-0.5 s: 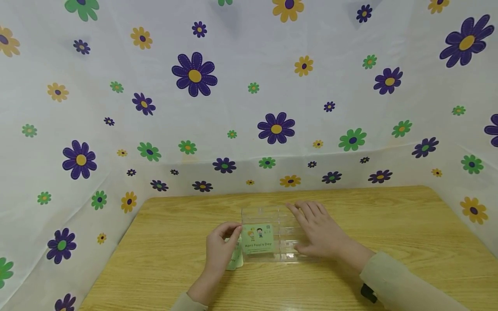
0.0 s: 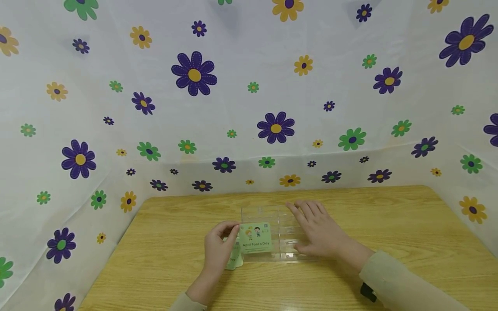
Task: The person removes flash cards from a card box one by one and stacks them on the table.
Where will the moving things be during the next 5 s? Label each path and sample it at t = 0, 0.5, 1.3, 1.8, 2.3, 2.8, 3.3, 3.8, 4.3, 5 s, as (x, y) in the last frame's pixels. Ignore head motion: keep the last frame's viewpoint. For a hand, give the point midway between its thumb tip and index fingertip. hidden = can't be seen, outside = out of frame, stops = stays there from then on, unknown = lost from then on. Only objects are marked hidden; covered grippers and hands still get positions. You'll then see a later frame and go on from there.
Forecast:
green April Fool's Day flash card: (255, 238) (254, 238) (247, 239) (243, 239) (239, 240) (237, 240) (232, 241) (227, 242) (223, 243) (222, 249)
left hand: (233, 221) (232, 221) (225, 221) (222, 221) (218, 222) (216, 222) (211, 223) (206, 223) (203, 224) (204, 230)

